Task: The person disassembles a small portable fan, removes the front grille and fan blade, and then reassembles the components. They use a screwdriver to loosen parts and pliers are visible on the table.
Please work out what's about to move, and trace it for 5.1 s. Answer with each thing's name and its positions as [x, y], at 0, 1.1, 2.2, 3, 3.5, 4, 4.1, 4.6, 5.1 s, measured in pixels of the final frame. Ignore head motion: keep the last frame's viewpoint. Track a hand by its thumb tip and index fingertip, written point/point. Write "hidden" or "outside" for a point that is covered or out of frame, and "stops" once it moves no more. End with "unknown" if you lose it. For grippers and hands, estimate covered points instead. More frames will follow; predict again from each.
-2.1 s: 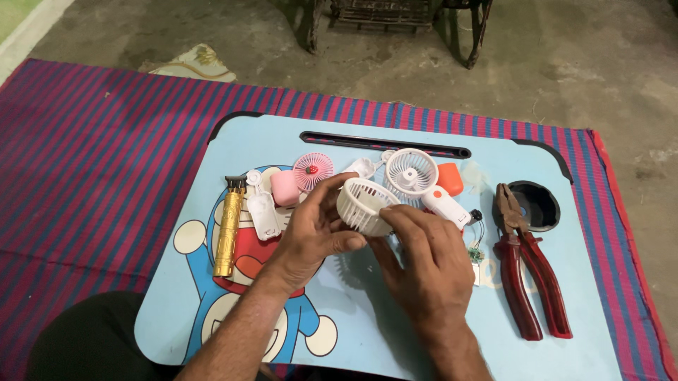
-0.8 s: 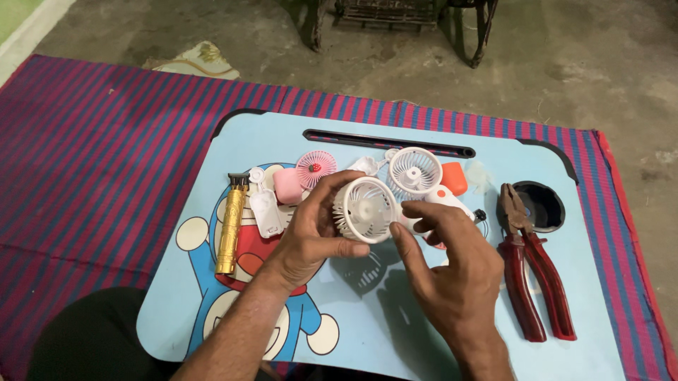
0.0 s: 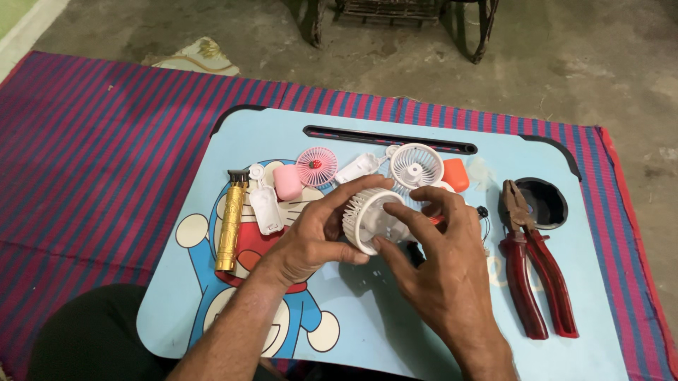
left hand: [364, 269]/[381, 182] [371, 271]/[381, 184] [373, 276]/[379, 190] stops
right hand: [380, 246]/[390, 204] [368, 244]/[390, 214] [370, 245]/[389, 217] [368, 244]/[386, 215] [367, 244]/[389, 217] stops

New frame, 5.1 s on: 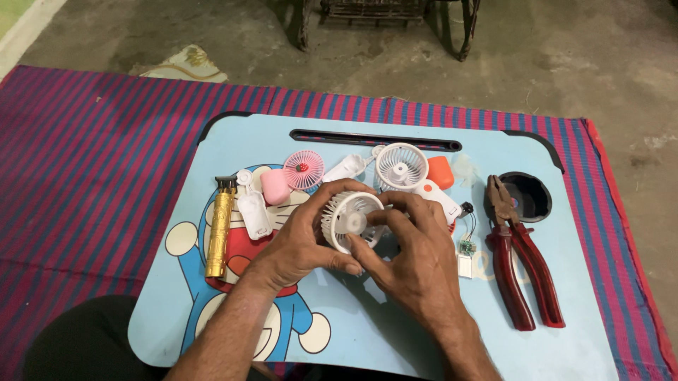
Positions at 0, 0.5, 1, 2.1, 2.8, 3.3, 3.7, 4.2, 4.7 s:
left hand: [358, 279]/[365, 191] [359, 280]/[366, 192] [358, 279]/[366, 191] [358, 278]/[366, 191] [361, 277]/[366, 190] [361, 274]/[363, 190] [353, 269]/[363, 192] [349, 265]/[363, 192] [347, 271]/[363, 191]
right hand: [354, 244]/[374, 219] [356, 244]/[374, 219] [350, 247]/[369, 214] [355, 244]/[372, 215] [351, 249]/[368, 210] [360, 231]/[378, 204] [347, 233]/[373, 210] [345, 238]/[368, 206] [344, 242]/[364, 203]

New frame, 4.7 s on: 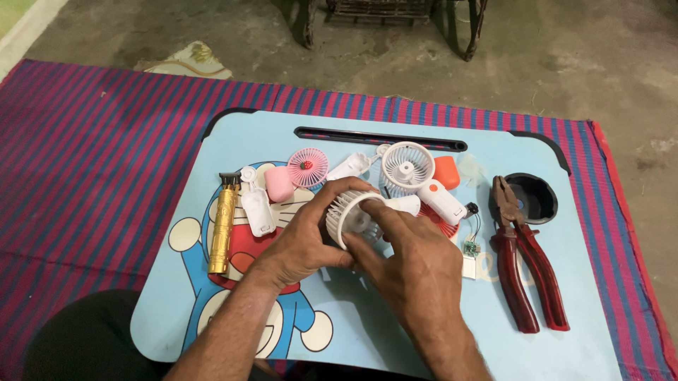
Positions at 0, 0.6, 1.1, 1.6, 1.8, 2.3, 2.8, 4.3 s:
left hand: [350, 270]/[368, 189] [348, 269]/[369, 192] [350, 271]/[369, 195] [354, 273]/[370, 196] [354, 272]/[370, 196] [356, 271]/[370, 195] [365, 280]/[368, 183] [365, 280]/[369, 182]

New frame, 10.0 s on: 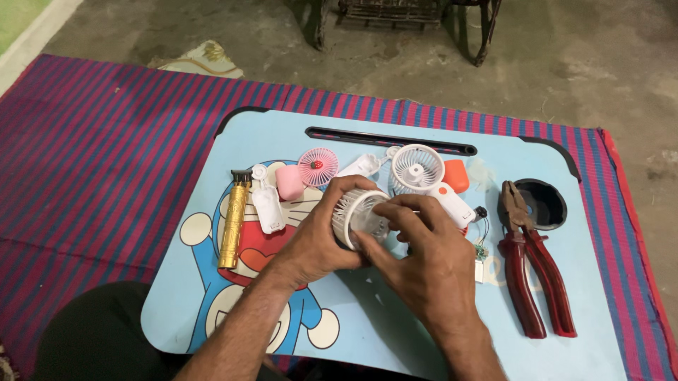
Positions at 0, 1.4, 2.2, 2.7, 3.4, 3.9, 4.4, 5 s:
white handheld fan body with pink button: [361, 219] [361, 216] [360, 217] [361, 218] [361, 218] [363, 220] [363, 228] [359, 260]
translucent fan blade: [370, 219] [370, 216] [376, 209] [370, 218] [370, 222] [365, 219] [360, 205] [351, 207]
left hand: [368, 264]/[372, 190] [376, 265]/[371, 187] [380, 264]/[371, 189] [381, 263]/[371, 188] [381, 265]/[371, 188] [382, 263]/[372, 190] [384, 263]/[366, 184] [374, 301]/[352, 230]
right hand: [360, 240]/[380, 208] [373, 233]/[387, 209] [387, 227]/[387, 210] [383, 235]/[389, 220] [382, 236]/[387, 223] [371, 236]/[381, 214] [370, 224]/[387, 193] [359, 217]/[374, 193]

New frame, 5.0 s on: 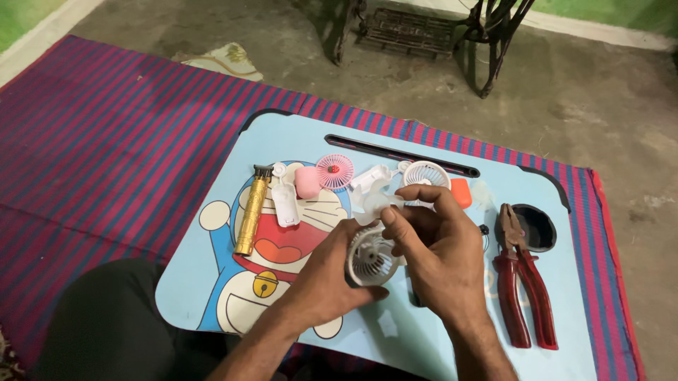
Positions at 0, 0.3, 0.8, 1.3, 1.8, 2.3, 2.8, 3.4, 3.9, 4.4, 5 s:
white handheld fan body with pink button: [375, 258] [359, 265] [352, 261] [351, 262] [351, 261] [351, 260] [352, 259] [364, 259] [370, 253] [376, 233] [360, 236]
translucent fan blade: [377, 206] [371, 197] [362, 189] [338, 193] [327, 200] [325, 206] [327, 206] [327, 206] [327, 206] hidden hidden
left hand: [387, 297]/[371, 230] [371, 308]/[350, 231] [364, 296]/[341, 224] [362, 298]/[337, 228] [361, 297]/[334, 227] [361, 296]/[337, 225] [361, 295]/[339, 223] [371, 292]/[350, 224] [372, 289]/[355, 213] [365, 263]/[348, 197] [352, 252]/[338, 203]
right hand: [387, 215]/[400, 195] [380, 208]/[391, 196] [369, 196]/[378, 191] [348, 195]/[356, 195] [339, 199]/[348, 196] [341, 201]/[350, 199] [352, 200]/[356, 198] [396, 274]/[406, 230] [402, 277]/[410, 239] [396, 277]/[409, 243] [380, 280]/[382, 263]

